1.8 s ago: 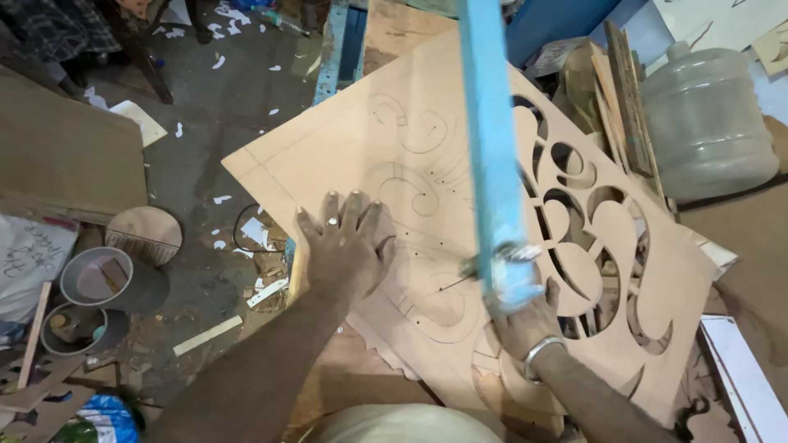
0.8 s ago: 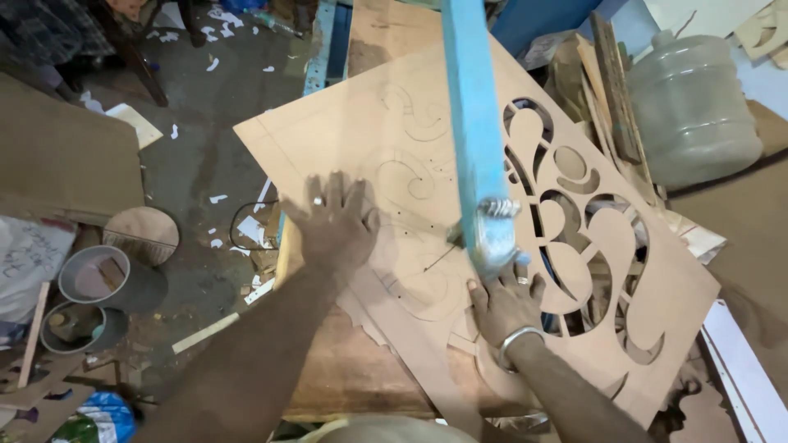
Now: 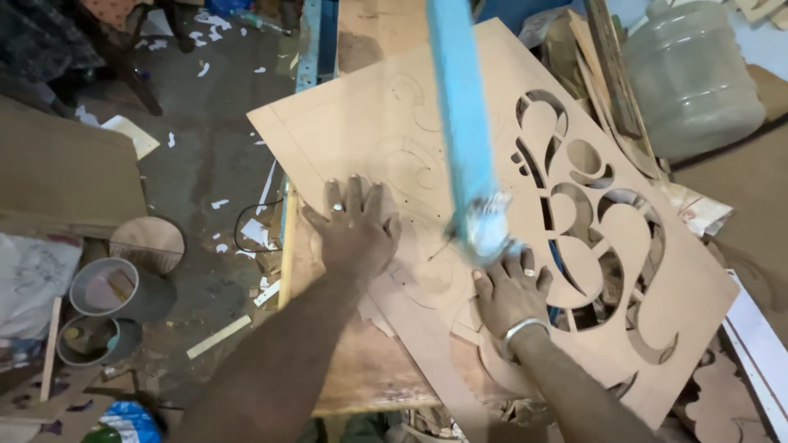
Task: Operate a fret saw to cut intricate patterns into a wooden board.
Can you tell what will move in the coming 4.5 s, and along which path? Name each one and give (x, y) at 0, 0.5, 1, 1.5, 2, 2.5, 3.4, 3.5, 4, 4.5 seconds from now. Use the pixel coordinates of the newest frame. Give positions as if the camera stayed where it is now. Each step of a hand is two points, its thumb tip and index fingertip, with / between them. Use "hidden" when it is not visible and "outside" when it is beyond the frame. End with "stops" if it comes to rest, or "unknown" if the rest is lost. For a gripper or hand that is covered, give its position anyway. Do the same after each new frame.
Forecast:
large wooden board with cut-out patterns: (511, 229) (509, 232) (515, 243) (513, 249) (519, 252) (522, 258) (522, 281) (524, 283) (521, 281) (519, 279)
left hand: (395, 219)/(375, 183) (397, 207)/(382, 170) (402, 201)/(386, 166) (403, 199)/(390, 164) (406, 194)/(394, 159) (409, 189)/(398, 156) (414, 192)/(410, 155) (412, 191)/(404, 155) (416, 216)/(408, 176) (416, 213)/(406, 172)
right hand: (479, 277)/(491, 261) (477, 279)/(491, 261) (471, 280)/(486, 250) (463, 297)/(482, 255) (460, 296)/(482, 253) (460, 296)/(483, 255) (443, 308)/(475, 271) (443, 305)/(472, 269) (443, 306)/(468, 261) (442, 303)/(467, 260)

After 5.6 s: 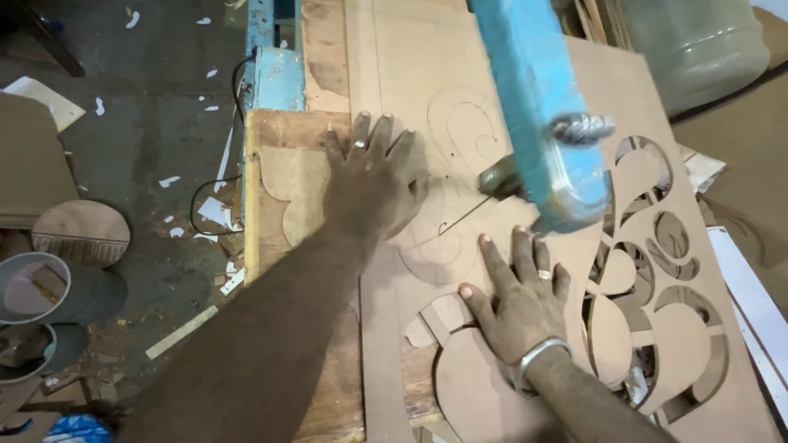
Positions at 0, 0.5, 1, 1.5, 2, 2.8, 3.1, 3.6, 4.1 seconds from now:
large wooden board with cut-out patterns: (563, 258) (563, 261) (565, 261) (565, 265) (564, 267) (561, 269) (559, 271) (562, 274) (559, 281)
left hand: (428, 180)/(407, 131) (426, 174)/(406, 124) (428, 165)/(410, 119) (429, 163)/(411, 117) (429, 160)/(410, 115) (428, 157)/(410, 113) (431, 156)/(416, 108) (438, 152)/(427, 104) (422, 191)/(408, 147)
right hand: (464, 290)/(486, 233) (462, 285)/(485, 234) (462, 282)/(490, 234) (461, 282)/(489, 236) (461, 281)/(488, 235) (458, 281)/(484, 233) (456, 279)/(486, 233) (456, 275)/(484, 229) (452, 280)/(478, 235)

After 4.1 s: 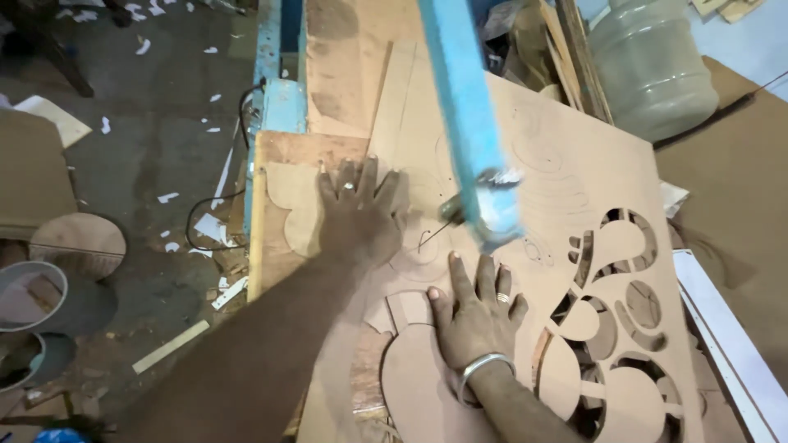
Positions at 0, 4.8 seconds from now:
large wooden board with cut-out patterns: (529, 293) (297, 375)
left hand: (406, 211)/(394, 171) (359, 248)/(392, 207)

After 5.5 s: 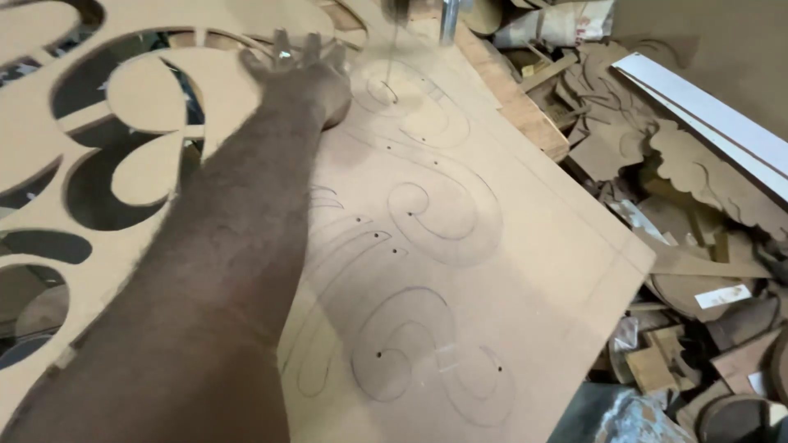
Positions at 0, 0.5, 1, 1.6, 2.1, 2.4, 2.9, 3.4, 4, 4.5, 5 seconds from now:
large wooden board with cut-out patterns: (203, 166) (224, 166) (219, 155) (212, 150) (215, 167) (220, 171) (215, 174) stops
left hand: (337, 69)/(337, 40) (350, 76)/(351, 56) (358, 82)/(362, 60) (356, 85)/(359, 61) (354, 89)/(351, 61) (353, 89)/(351, 61) (350, 85)/(349, 60) (348, 85)/(347, 60) stops

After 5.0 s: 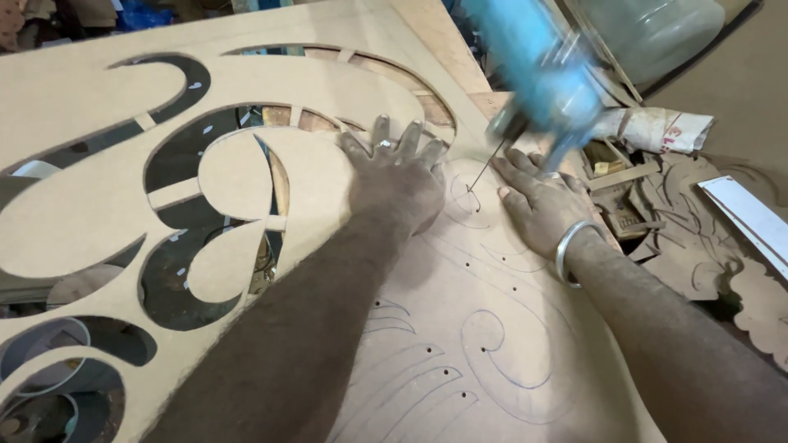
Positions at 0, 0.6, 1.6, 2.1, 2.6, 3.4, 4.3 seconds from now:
left hand: (437, 169)/(437, 141) (436, 166)/(435, 137) (435, 163)/(430, 132) (435, 162)/(429, 131) (433, 163)/(426, 132) (430, 159)/(422, 132) (429, 159)/(417, 130)
right hand: (505, 193)/(497, 159) (504, 192)/(496, 156) (500, 189)/(497, 156) (501, 189)/(495, 155) (500, 187)/(490, 152) (498, 185)/(486, 150) (498, 178)/(483, 145)

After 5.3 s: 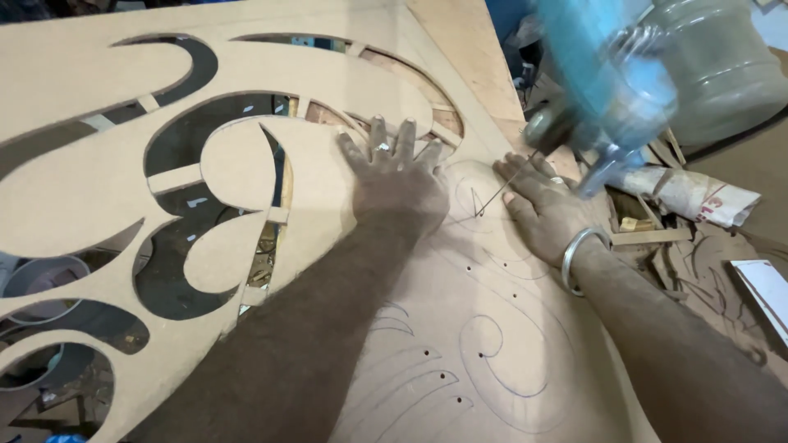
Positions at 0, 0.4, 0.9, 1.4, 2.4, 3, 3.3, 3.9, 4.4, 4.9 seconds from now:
large wooden board with cut-out patterns: (268, 240) (269, 237) (267, 228) (279, 232) (280, 359) (381, 433) outside outside outside outside
left hand: (442, 174)/(434, 141) (441, 164)/(435, 134) (437, 160)/(432, 130) (432, 169)/(441, 129) (425, 245)/(412, 190) (426, 311)/(409, 243) (424, 326)/(417, 271) (227, 263)/(222, 203) (251, 425)/(211, 378) (425, 235)/(434, 190)
right hand: (506, 202)/(500, 169) (509, 196)/(503, 165) (516, 195)/(512, 166) (476, 303)/(501, 250) (463, 326)/(491, 283) (491, 329)/(492, 281) (466, 308)/(501, 277) (491, 299)/(510, 259) (509, 293)/(514, 257) (493, 297)/(504, 257)

